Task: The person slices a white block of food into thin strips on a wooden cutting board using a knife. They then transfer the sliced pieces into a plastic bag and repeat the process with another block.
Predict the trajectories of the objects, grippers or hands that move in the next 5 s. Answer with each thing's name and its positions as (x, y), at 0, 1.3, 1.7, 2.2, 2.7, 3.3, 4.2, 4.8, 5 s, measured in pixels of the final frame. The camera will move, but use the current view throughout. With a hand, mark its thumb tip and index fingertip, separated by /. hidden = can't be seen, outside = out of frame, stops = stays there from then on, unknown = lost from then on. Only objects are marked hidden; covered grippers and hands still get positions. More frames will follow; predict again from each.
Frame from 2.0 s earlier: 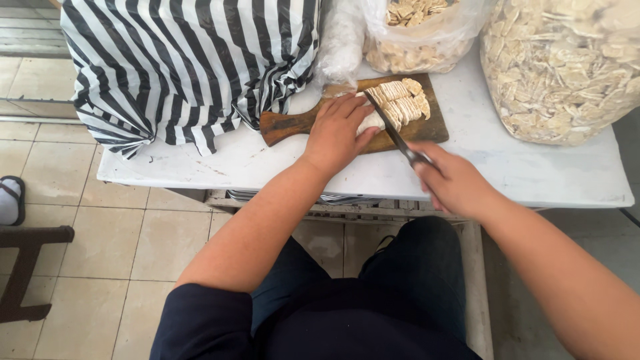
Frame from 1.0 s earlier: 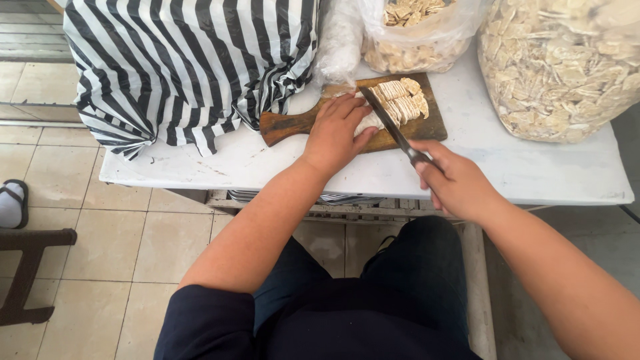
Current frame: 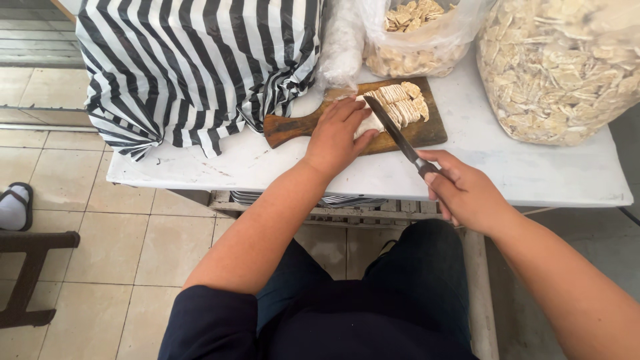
dark-bladed kitchen knife: (405, 147) (400, 133) (408, 138) (402, 140) (394, 132) (413, 162) (389, 126) (416, 153) (400, 139)
right hand: (429, 177)/(419, 156) (418, 161)/(409, 140) (428, 171)/(419, 150) (424, 173)/(414, 150) (413, 167)/(406, 143) (434, 193)/(424, 174) (406, 157)/(397, 135) (440, 188)/(428, 164) (422, 174)/(412, 151)

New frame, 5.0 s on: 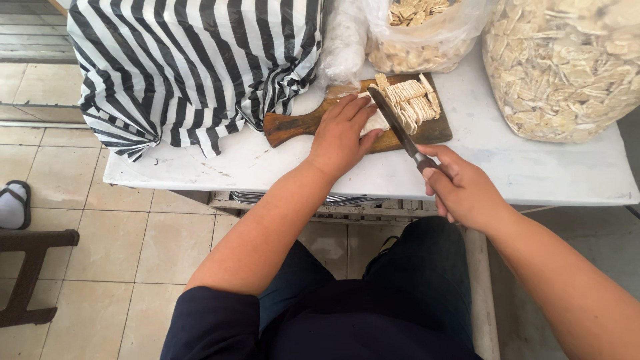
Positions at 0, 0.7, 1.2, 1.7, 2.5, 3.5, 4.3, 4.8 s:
dark-bladed kitchen knife: (404, 139) (418, 168) (407, 139) (394, 130) (418, 155) (412, 164) (397, 137) (410, 162)
right hand: (427, 175)/(416, 151) (437, 199)/(428, 179) (430, 175)/(421, 150) (412, 161)/(403, 139) (440, 190)/(428, 165) (432, 196)/(424, 176) (417, 169)/(407, 147) (430, 195)/(421, 174)

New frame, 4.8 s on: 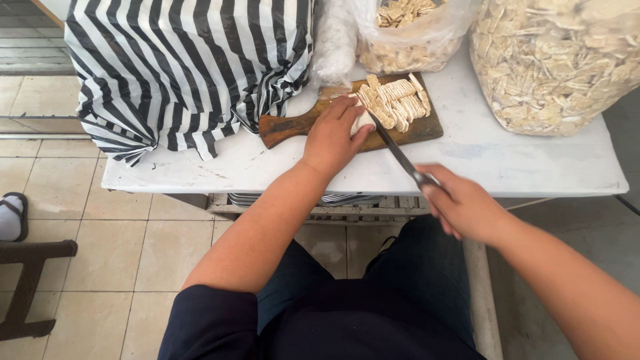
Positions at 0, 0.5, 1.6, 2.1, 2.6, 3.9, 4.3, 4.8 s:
dark-bladed kitchen knife: (402, 159) (399, 146) (401, 162) (397, 147) (378, 127) (378, 133) (399, 164) (395, 143)
left hand: (369, 129)/(362, 109) (369, 128)/(362, 111) (368, 129)/(360, 113) (367, 129)/(362, 113) (367, 128)/(362, 112) (366, 131)/(361, 115) (367, 131)/(359, 110) (366, 139)/(356, 97)
right hand: (423, 190)/(414, 170) (420, 179)/(411, 156) (423, 194)/(413, 174) (419, 180)/(409, 157) (387, 147)/(379, 127) (392, 159)/(384, 137) (422, 198)/(413, 177) (415, 172)/(406, 150)

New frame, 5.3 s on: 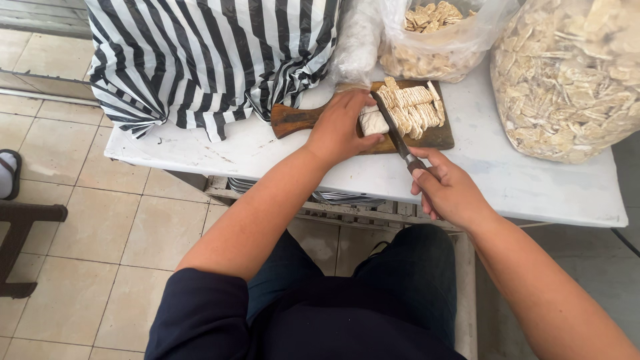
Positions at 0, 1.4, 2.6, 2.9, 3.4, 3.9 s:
dark-bladed kitchen knife: (398, 142) (409, 164) (388, 129) (415, 170) (401, 145) (385, 126)
right hand: (417, 174)/(409, 151) (431, 200)/(420, 179) (400, 153)/(389, 129) (437, 208)/(424, 183) (420, 180)/(410, 153) (397, 151)/(388, 127)

